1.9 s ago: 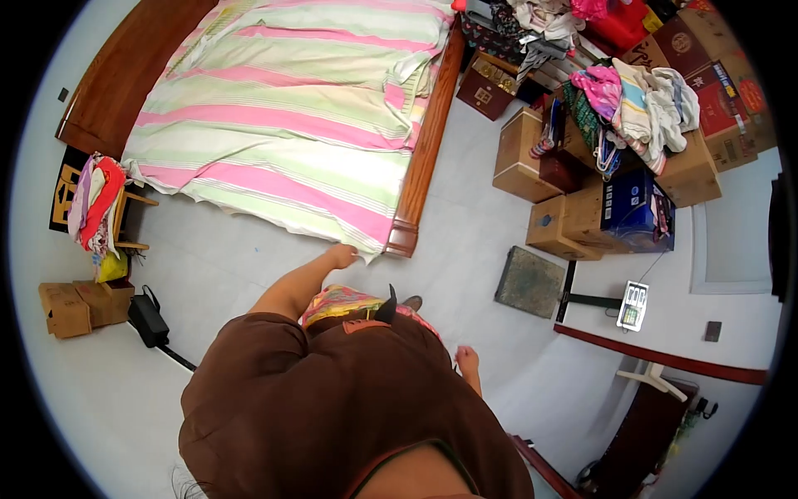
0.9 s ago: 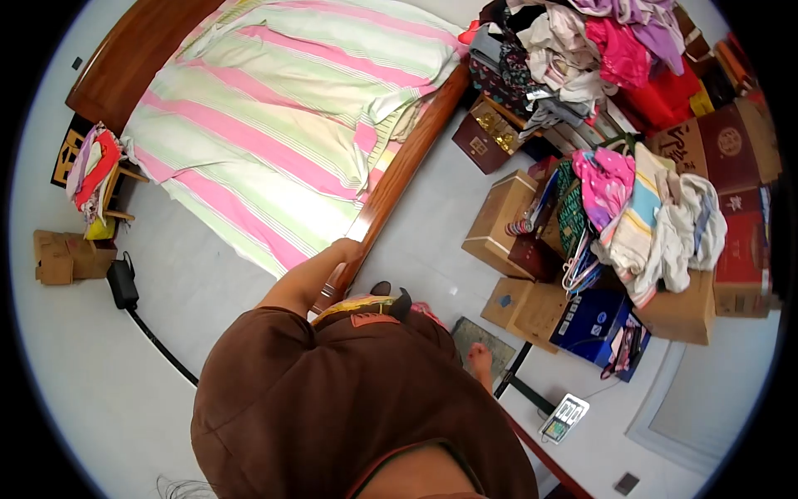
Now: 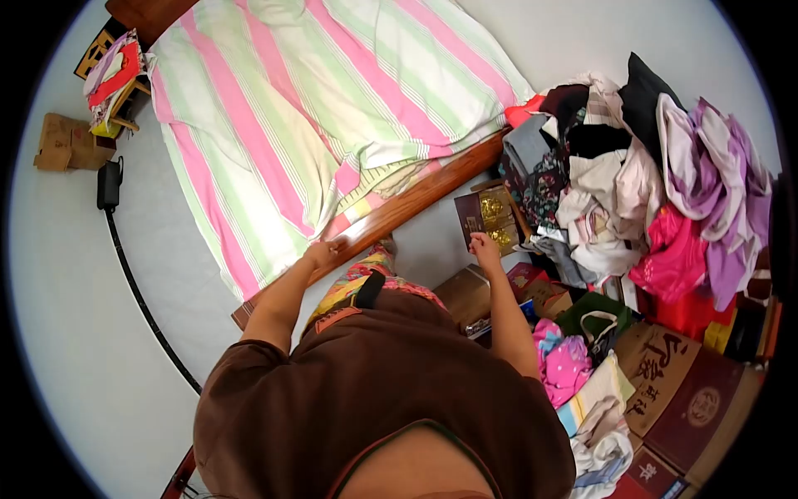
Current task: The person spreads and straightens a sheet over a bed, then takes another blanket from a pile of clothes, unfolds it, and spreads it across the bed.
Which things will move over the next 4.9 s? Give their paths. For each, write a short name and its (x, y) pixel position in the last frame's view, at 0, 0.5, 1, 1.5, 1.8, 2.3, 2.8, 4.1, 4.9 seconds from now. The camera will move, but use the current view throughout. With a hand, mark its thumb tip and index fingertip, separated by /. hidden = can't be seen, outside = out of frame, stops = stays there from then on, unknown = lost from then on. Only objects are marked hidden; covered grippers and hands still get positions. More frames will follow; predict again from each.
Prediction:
pink, green and white striped sheet: (318, 112) (318, 112) (318, 112) (368, 63) (365, 64) (364, 69) (365, 74) (386, 61) (376, 88)
left hand: (336, 255)/(336, 251) (363, 184)/(361, 182) (404, 154)/(399, 146) (422, 149)/(421, 141) (424, 151)/(423, 152) (413, 157)/(411, 158) (416, 155)/(415, 156) (491, 107)/(491, 107) (411, 182)/(405, 183)
right hand: (474, 241)/(472, 237) (461, 149)/(459, 148) (484, 91)/(485, 89) (499, 90)/(506, 80) (500, 91)/(508, 88) (514, 87)/(517, 89) (511, 88)/(513, 88) (577, 20)/(580, 22) (457, 115)/(445, 111)

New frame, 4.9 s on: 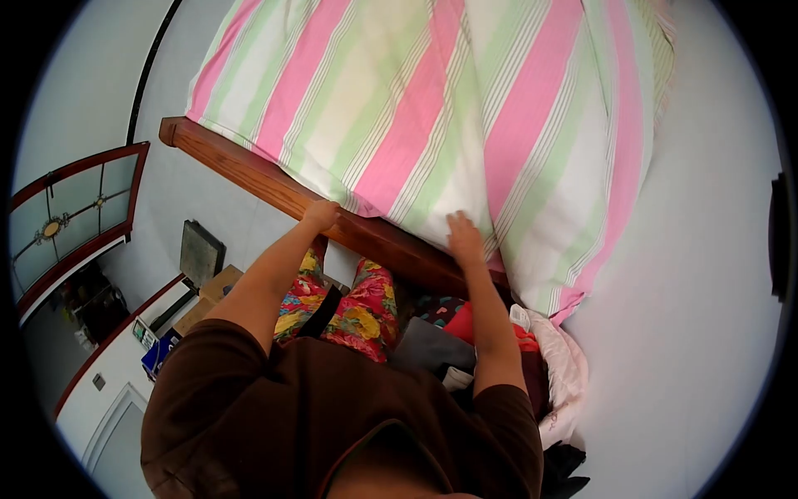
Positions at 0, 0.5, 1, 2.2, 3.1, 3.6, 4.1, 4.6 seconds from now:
pink, green and white striped sheet: (443, 106) (418, 72) (445, 36) (445, 36) outside outside (281, 5) (435, 25)
left hand: (337, 217)/(337, 208) (343, 198)/(347, 191) (291, 223)/(296, 215) (166, 157)/(167, 155) (192, 83)/(193, 77) (184, 91)/(184, 92) (180, 112)/(182, 107) (172, 147)/(178, 142)
right hand: (453, 234)/(452, 217) (426, 267)/(432, 258) (360, 243)/(367, 234) (297, 248)/(303, 247) (219, 217)/(227, 218) (207, 201)/(213, 201) (195, 189)/(203, 188) (189, 207)/(196, 206)

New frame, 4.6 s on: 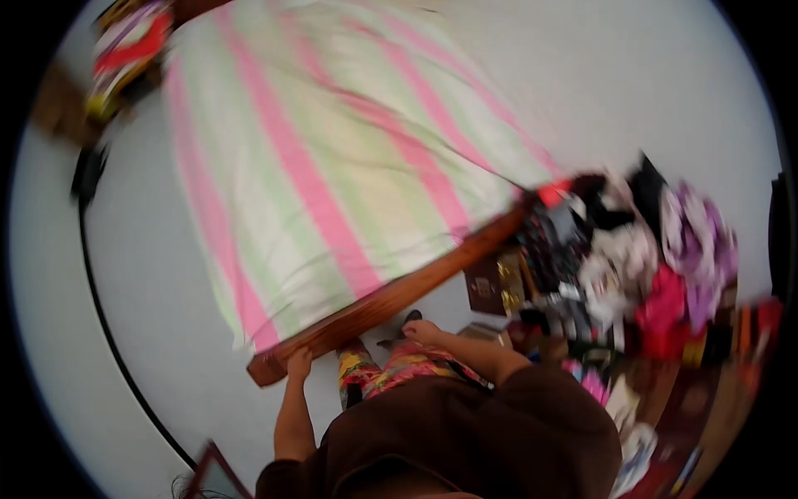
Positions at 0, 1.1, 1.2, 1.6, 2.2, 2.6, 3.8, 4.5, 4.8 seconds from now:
purple and white striped blanket: (698, 243) (698, 243) (698, 243) (698, 243) (698, 247) (679, 233) (519, 225) (383, 170) (346, 185)
left hand: (311, 353)/(307, 348) (409, 319)/(405, 308) (385, 313)/(381, 303) (382, 318)/(376, 310) (399, 336)/(392, 334) (545, 244)/(536, 228) (507, 222)/(492, 199) (386, 102)/(398, 90) (320, 117)/(329, 88)
right hand: (406, 336)/(405, 333) (658, 290)/(664, 291) (681, 288)/(687, 292) (708, 269)/(711, 289) (719, 255)/(718, 256) (651, 234)/(652, 230) (578, 205)/(572, 202) (458, 193)/(466, 162) (462, 145)/(451, 145)

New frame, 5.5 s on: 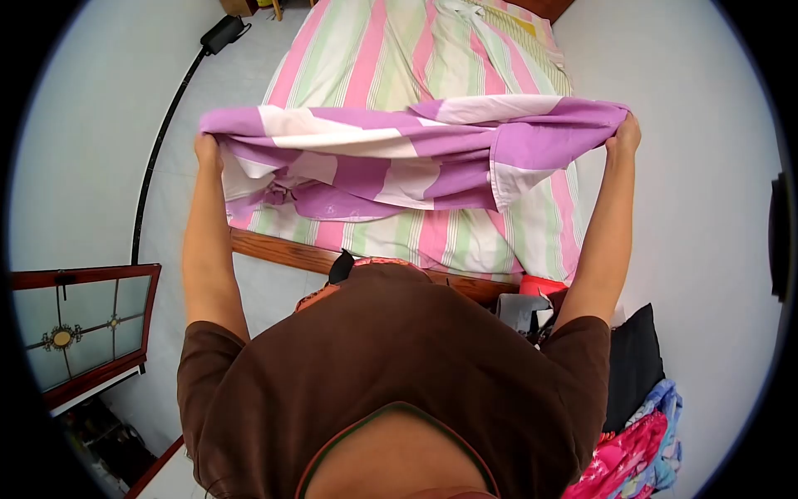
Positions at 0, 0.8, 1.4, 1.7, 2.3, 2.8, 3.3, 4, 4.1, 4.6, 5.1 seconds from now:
purple and white striped blanket: (405, 152) (382, 189) (338, 192) (325, 199) (376, 214) (415, 235) (343, 200) (364, 226) (378, 231) (370, 202) (359, 194)
left hand: (209, 124)/(215, 117) (391, 178)/(395, 193) (463, 216)/(481, 216) (448, 287)/(457, 293) (453, 211)/(473, 163) (368, 243)/(369, 239) (375, 117)/(370, 114) (382, 221)/(397, 218) (373, 232)/(384, 230) (368, 165)/(368, 172) (423, 250)/(430, 247)
right hand: (626, 112)/(622, 106) (567, 225)/(557, 230) (484, 229)/(475, 216) (440, 225)/(425, 217) (552, 228)/(549, 208) (691, 292)/(697, 270) (487, 255)/(499, 243) (517, 222)/(498, 221) (592, 234)/(582, 246) (526, 229)/(526, 218) (437, 194)/(426, 188)

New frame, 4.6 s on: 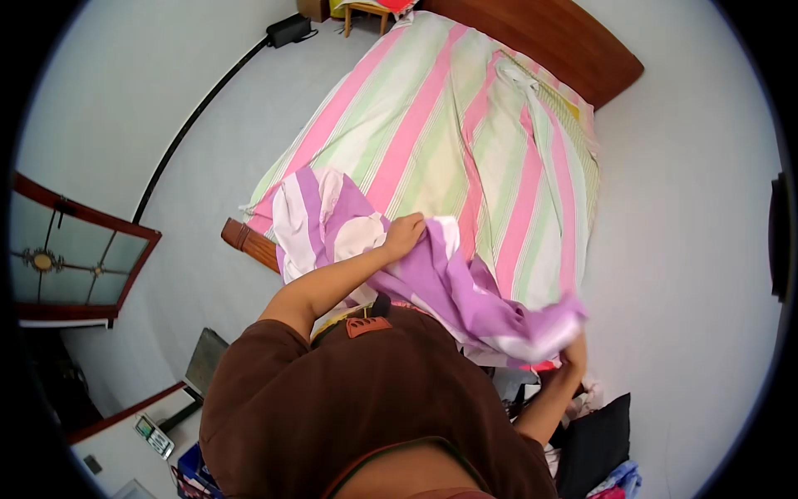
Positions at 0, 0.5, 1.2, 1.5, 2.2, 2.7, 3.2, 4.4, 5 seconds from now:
purple and white striped blanket: (418, 259) (398, 247) (476, 291) (478, 246) (415, 247) (544, 248) (484, 181) (505, 129) (488, 126)
left hand: (425, 224)/(422, 230) (463, 318)/(468, 317) (396, 221)/(400, 214) (415, 113)/(413, 107) (486, 278)/(499, 242) (424, 250)/(426, 213) (356, 26)/(354, 17) (492, 8)/outside (375, 232)/(369, 230)
right hand: (555, 319)/(556, 309) (476, 267)/(465, 257) (633, 350)/(642, 320) (619, 293)/(623, 278) (483, 254)/(488, 242) (660, 273)/(663, 243) (639, 238)/(654, 225) (635, 60)/(652, 56) (477, 284)/(479, 283)

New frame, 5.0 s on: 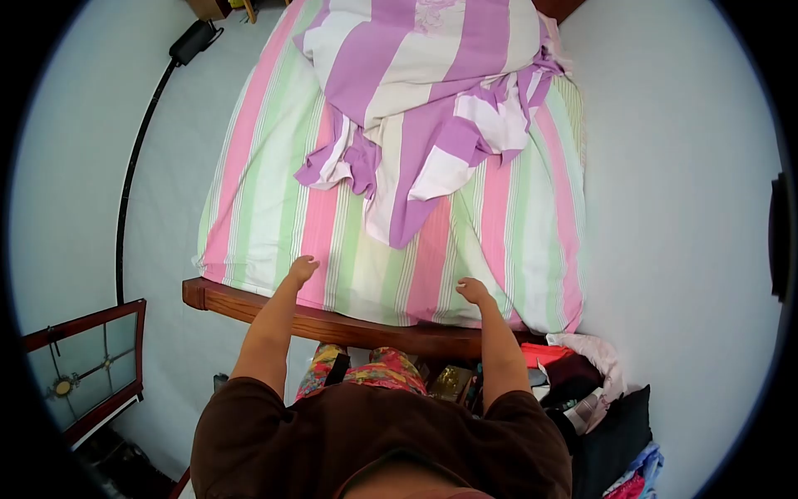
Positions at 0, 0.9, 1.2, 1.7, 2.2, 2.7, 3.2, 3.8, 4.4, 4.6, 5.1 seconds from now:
purple and white striped blanket: (424, 81) (424, 81) (402, 156) (400, 167) (378, 179) (374, 175) (384, 179) (400, 192) (434, 189) (434, 187) (425, 188)
left hand: (318, 263)/(313, 258) (347, 215)/(347, 218) (333, 179)/(341, 189) (290, 159)/(295, 159) (211, 298)/(212, 292) (186, 298)/(186, 294) (218, 270)/(222, 270) (348, 316)/(347, 312) (345, 310)/(344, 308) (349, 312)/(348, 310) (343, 324)/(341, 322)
right hand: (456, 289)/(459, 283) (421, 198)/(413, 186) (428, 189)/(422, 180) (459, 194)/(456, 191) (490, 288)/(487, 280) (444, 324)/(445, 324) (446, 270)/(449, 262) (465, 257)/(468, 251) (493, 285)/(500, 279) (503, 262)/(514, 259) (512, 259)/(517, 261)

